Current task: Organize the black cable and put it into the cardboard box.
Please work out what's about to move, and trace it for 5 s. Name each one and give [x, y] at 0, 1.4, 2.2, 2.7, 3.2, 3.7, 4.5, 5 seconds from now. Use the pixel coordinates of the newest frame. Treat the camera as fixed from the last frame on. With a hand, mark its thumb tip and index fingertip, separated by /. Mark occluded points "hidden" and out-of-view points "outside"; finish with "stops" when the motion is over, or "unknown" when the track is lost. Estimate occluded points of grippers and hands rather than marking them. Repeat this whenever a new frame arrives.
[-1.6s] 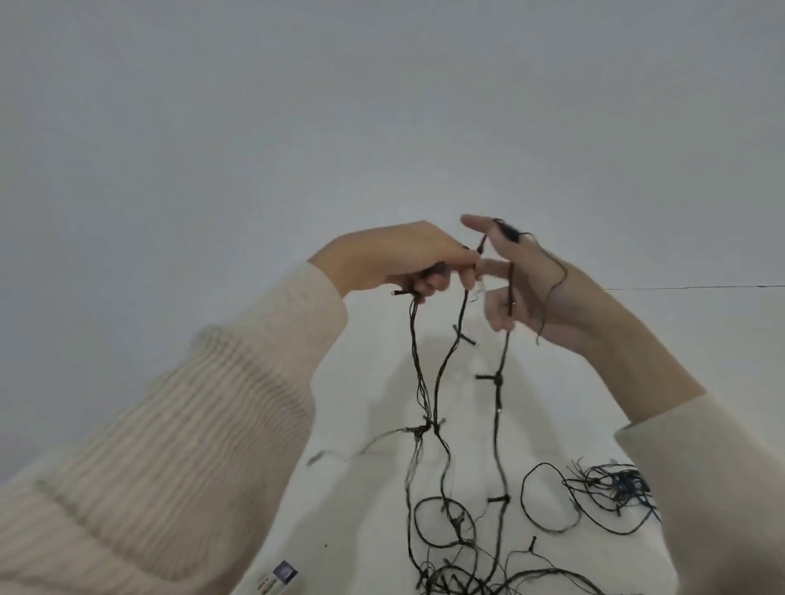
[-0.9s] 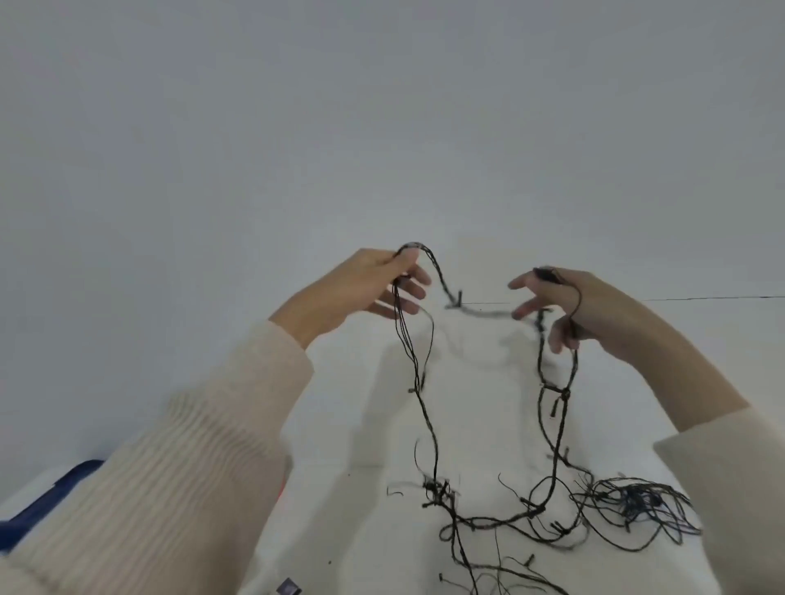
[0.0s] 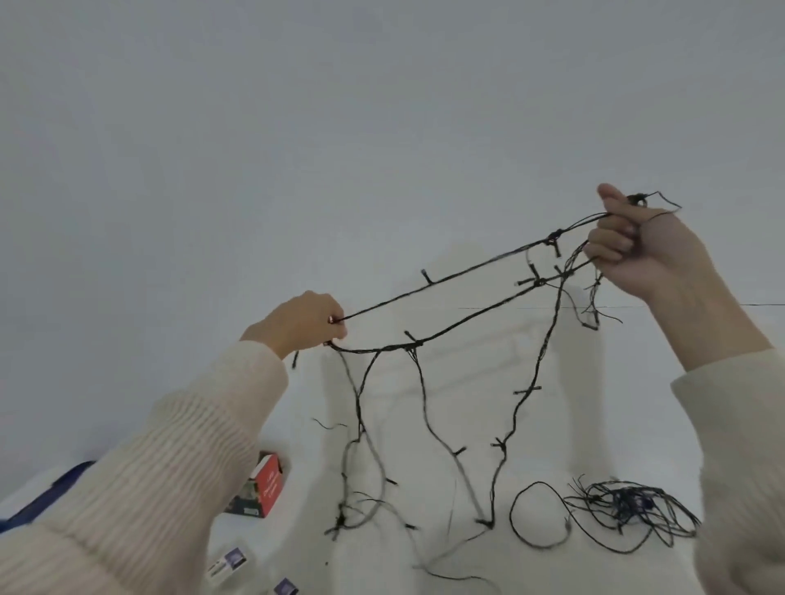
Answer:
black string-light cable with bulbs: [442, 343] [432, 366] [444, 404] [411, 421] [387, 433] [379, 459] [399, 459] [496, 484]
left hand: [346, 329]/[341, 339] [432, 217]/[431, 141] [440, 293]/[449, 300] [397, 274]/[422, 279] [381, 285]/[411, 282] [363, 264]/[375, 260] [412, 289]/[412, 288] [423, 356]/[424, 322]
right hand: [598, 204]/[602, 189] [452, 268]/[443, 248] [474, 237]/[467, 256] [546, 184]/[526, 208] [466, 258]/[460, 272] [538, 242]/[530, 244] [432, 327]/[437, 334] [464, 248]/[467, 260]

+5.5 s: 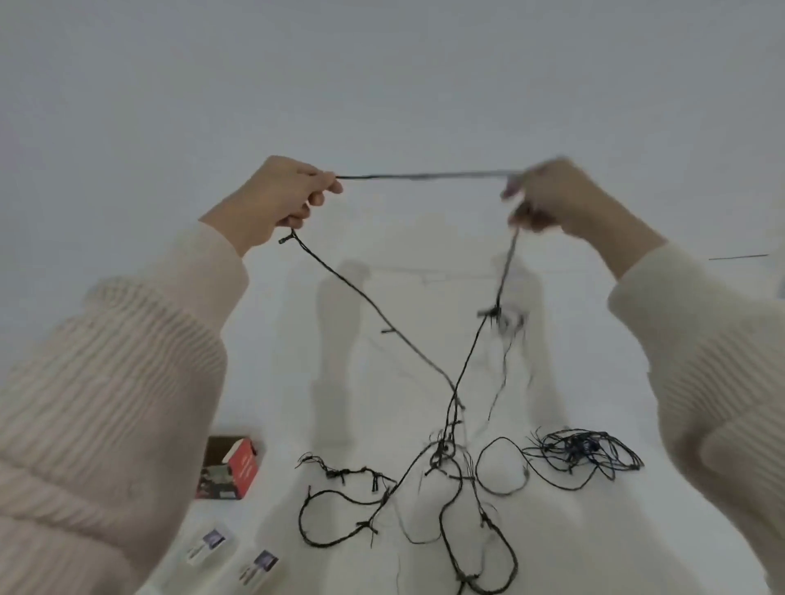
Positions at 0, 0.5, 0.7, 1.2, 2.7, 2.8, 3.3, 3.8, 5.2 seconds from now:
black string-light cable with bulbs: [448, 423] [455, 260] [402, 204] [361, 266] [454, 288] [454, 305] [424, 325] [422, 345] [407, 365]
left hand: [335, 176]/[342, 194] outside outside [344, 291]/[337, 302] [363, 440]/[348, 476] [352, 434]/[341, 456] [417, 233]/[423, 232] [391, 258]/[397, 260] [348, 286]/[360, 296]
right hand: [507, 201]/[503, 212] outside outside [656, 18]/[648, 4] [493, 61]/[477, 85] [465, 79]/[455, 105] [406, 120]/[402, 147] [422, 147]/[423, 170] [439, 135]/[442, 158]

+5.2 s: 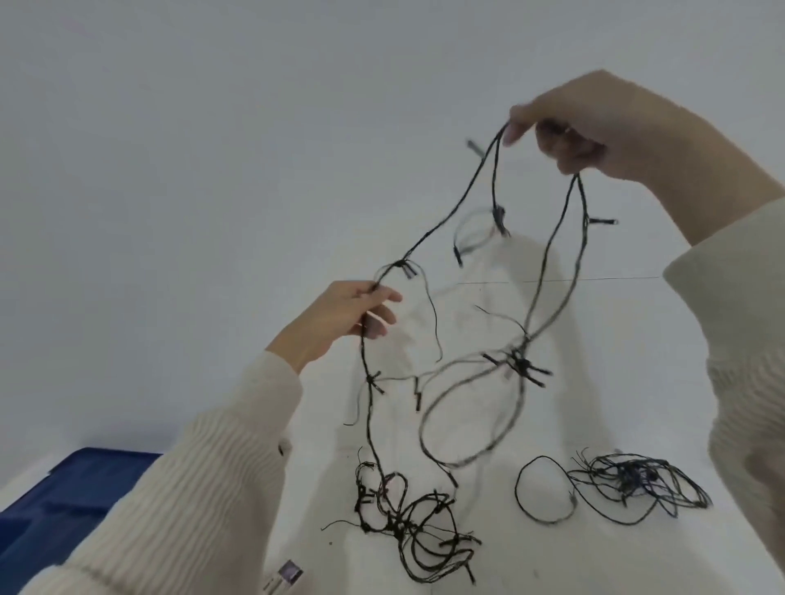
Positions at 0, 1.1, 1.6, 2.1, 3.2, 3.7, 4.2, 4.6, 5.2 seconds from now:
black string-light cable with bulbs: [454, 380] [478, 566] outside [554, 593] outside outside outside outside outside
left hand: [390, 287]/[402, 299] [509, 413]/[492, 420] [503, 471]/[497, 482] [456, 500]/[450, 508] [455, 409]/[464, 413] [455, 474]/[450, 475] [533, 485]/[535, 493] [483, 515]/[477, 535] [488, 551]/[493, 543]
right hand: [507, 118]/[509, 145] [467, 445]/[457, 404] [519, 525]/[518, 464] [696, 438]/[680, 456] [699, 519]/[670, 523] [710, 411]/[695, 435] [495, 502]/[490, 477] [656, 526]/[647, 544] [591, 515]/[575, 532]

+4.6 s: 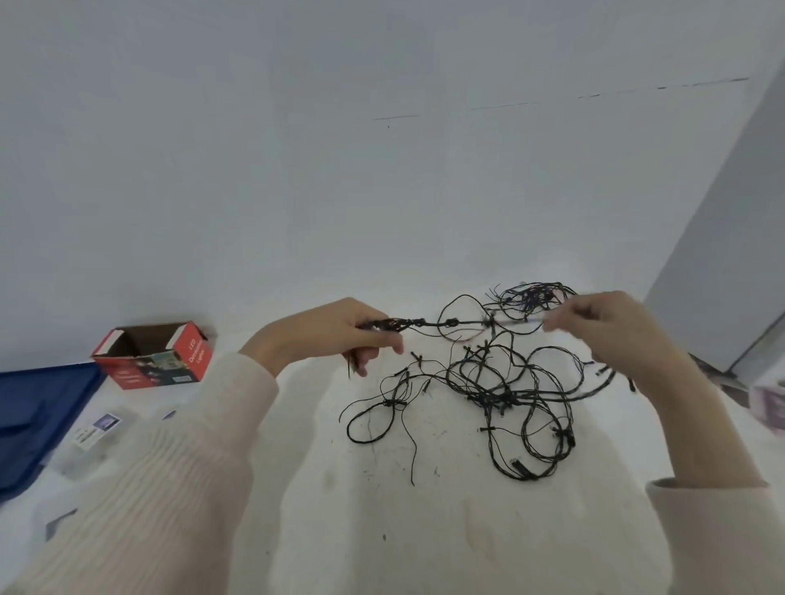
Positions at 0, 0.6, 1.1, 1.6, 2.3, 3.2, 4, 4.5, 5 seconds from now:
black string-light cable with bulbs: [497, 393] [508, 402] [507, 370] [498, 341] [429, 337] [257, 77] [302, 48] [330, 51] [342, 97]
left hand: [403, 338]/[399, 355] [416, 375]/[420, 369] [446, 295]/[440, 301] [400, 214]/[394, 244] [315, 49]/[327, 69] outside outside outside outside
right hand: [545, 315]/[538, 330] [495, 320]/[483, 335] [455, 272]/[450, 290] [417, 208]/[411, 229] [347, 160]/[347, 173] [424, 2]/outside outside outside outside

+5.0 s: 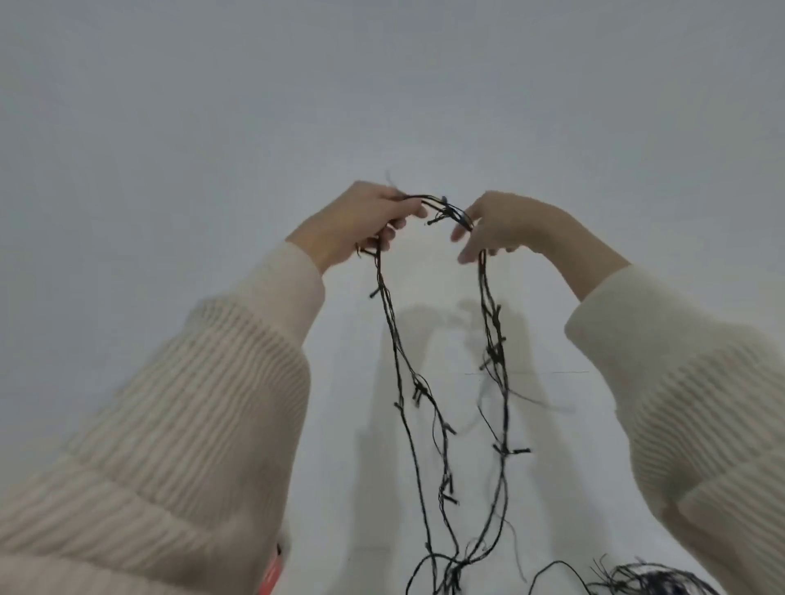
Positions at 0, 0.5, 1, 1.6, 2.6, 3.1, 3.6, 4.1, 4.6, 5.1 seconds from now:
black string-light cable with bulbs: [448, 386] [447, 378] [418, 427] [389, 421] [387, 501] [363, 585] [324, 556] [212, 543] [314, 532] outside
red cardboard box: [271, 572] [271, 572] [271, 572] [271, 572] [271, 572] [271, 572] [271, 572] [241, 540] [340, 579] [378, 588]
left hand: [420, 205]/[424, 216] [454, 165]/[435, 165] [432, 444]/[430, 447] [408, 356]/[408, 358] [301, 483]/[288, 457] [398, 571]/[390, 516] [320, 513]/[329, 514] [207, 494]/[202, 507] [316, 493]/[311, 499] outside
right hand: [461, 256]/[452, 242] [450, 200]/[444, 202] [532, 275]/[537, 268] [472, 520]/[488, 490] [377, 458]/[393, 466] [344, 494]/[359, 512] [323, 539]/[307, 543] [255, 562]/[240, 535] outside outside

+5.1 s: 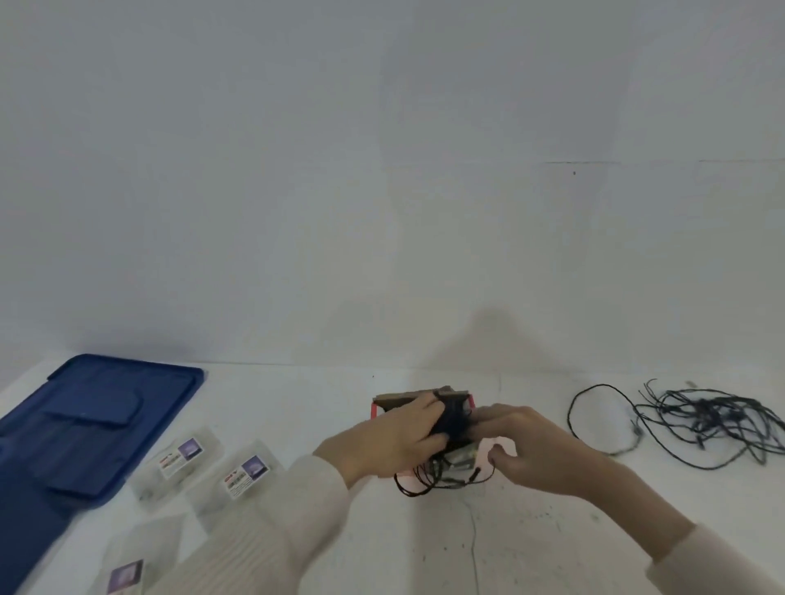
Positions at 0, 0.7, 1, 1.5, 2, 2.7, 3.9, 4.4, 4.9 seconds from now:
black string-light cable with bulbs: [446, 436] [408, 447] [404, 443] [403, 448] [400, 445] [421, 397] [437, 496] stops
thin black tangled cable: [699, 418] [699, 418] [699, 418] [699, 418] [699, 418] [699, 418] outside outside outside
red cardboard box: [423, 429] [418, 456] [416, 452] [417, 456] [415, 452] [406, 411] [437, 520] stops
left hand: [450, 429]/[442, 433] [425, 442]/[426, 457] [410, 425]/[386, 418] [411, 427]/[392, 434] [412, 410]/[418, 414] [423, 426]/[437, 372] outside outside/[541, 24] outside
right hand: [493, 446]/[450, 443] [433, 430]/[432, 430] [420, 426]/[417, 421] [425, 430]/[426, 438] [437, 450]/[445, 468] [618, 417]/[596, 378] outside/[775, 131] outside outside

